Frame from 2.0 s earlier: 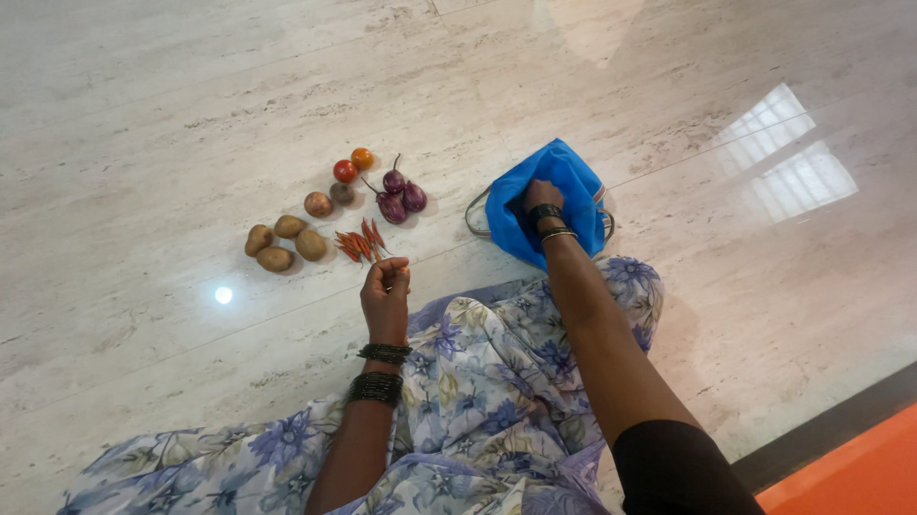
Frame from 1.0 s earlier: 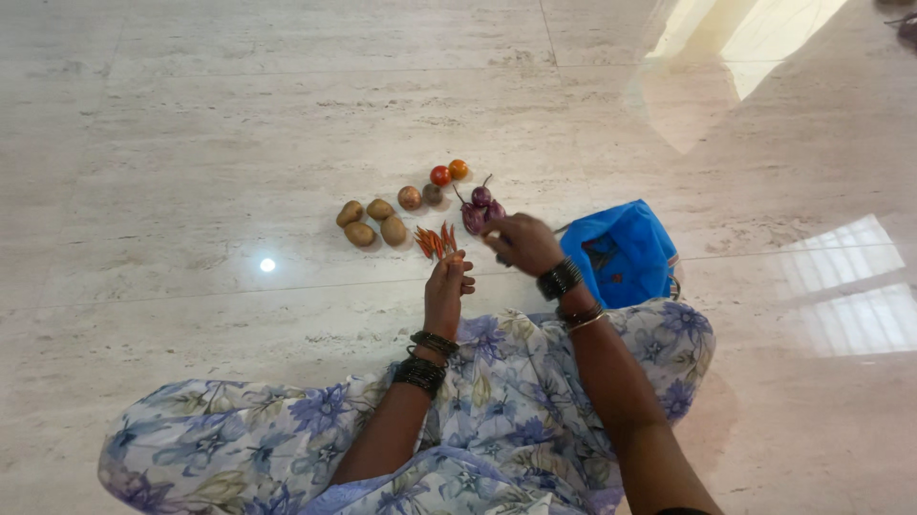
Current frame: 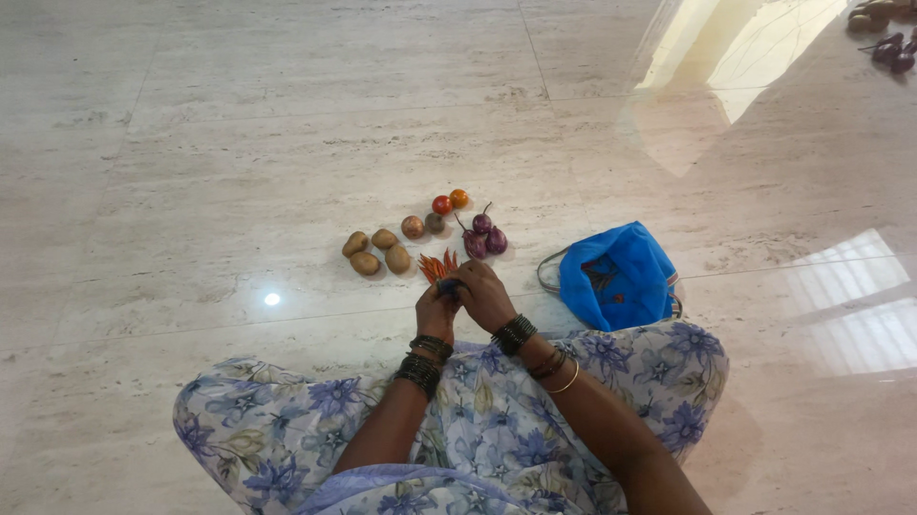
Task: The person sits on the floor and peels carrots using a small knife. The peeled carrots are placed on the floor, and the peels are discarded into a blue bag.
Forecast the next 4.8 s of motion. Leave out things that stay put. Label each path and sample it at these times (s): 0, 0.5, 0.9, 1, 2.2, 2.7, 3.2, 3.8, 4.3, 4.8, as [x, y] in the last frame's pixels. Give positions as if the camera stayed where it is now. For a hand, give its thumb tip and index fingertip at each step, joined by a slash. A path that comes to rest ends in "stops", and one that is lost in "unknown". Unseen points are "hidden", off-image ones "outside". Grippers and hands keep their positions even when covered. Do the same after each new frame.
small dark purple eggplant: [449, 285] [441, 285] [451, 278] [445, 284] [438, 278] [445, 276] [463, 262] [463, 261] [449, 277] [456, 271]
left hand: [451, 292]/[454, 278] [441, 288]/[442, 275] [458, 292]/[456, 273] [447, 288]/[446, 270] [442, 283]/[436, 260] [450, 283]/[446, 258] [464, 287]/[460, 264] [467, 287]/[470, 272] [441, 277]/[442, 253] [456, 278]/[461, 269]
right hand: [462, 287]/[451, 276] [458, 283]/[444, 274] [467, 277]/[454, 266] [463, 281]/[450, 272] [456, 281]/[444, 271] [462, 279]/[451, 266] [478, 264]/[472, 250] [477, 263]/[469, 251] [464, 278]/[454, 264] [469, 271]/[462, 258]

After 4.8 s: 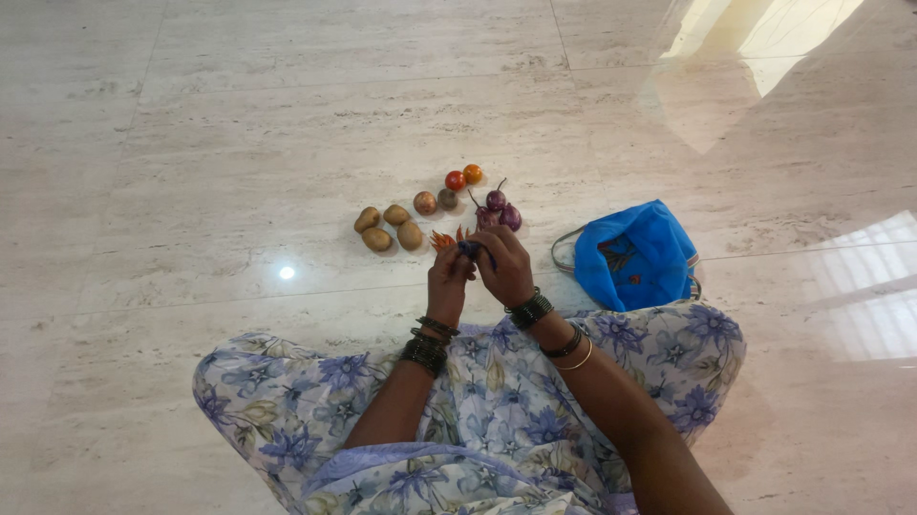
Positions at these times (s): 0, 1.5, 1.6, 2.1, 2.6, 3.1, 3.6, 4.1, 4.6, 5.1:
right hand: [482, 249]/[476, 235] [484, 246]/[476, 234] [473, 256]/[464, 243] [491, 241]/[482, 230] [489, 242]/[479, 231] [470, 258]/[458, 247] [474, 256]/[463, 245] [487, 244]/[477, 233] [495, 239]/[486, 228] [489, 243]/[479, 233]

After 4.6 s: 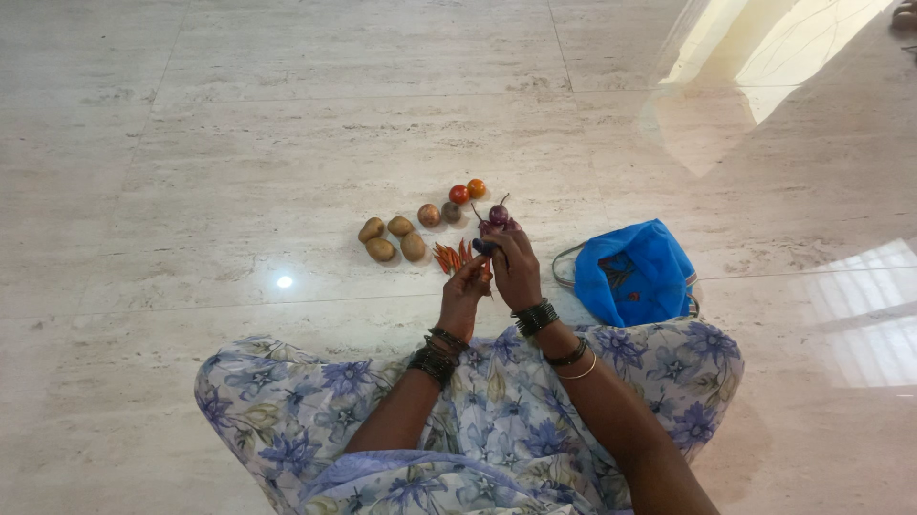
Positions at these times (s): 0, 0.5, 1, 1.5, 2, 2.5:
small dark purple eggplant: [483, 246] [477, 251] [465, 256] stops
left hand: [484, 277]/[484, 259] [480, 271]/[479, 253] [472, 270]/[469, 249] [463, 271]/[460, 249] [462, 271]/[459, 248] [469, 272]/[469, 252]
right hand: [497, 249]/[489, 238] [491, 253]/[481, 243] [481, 257]/[472, 244] [474, 266]/[464, 254] stops

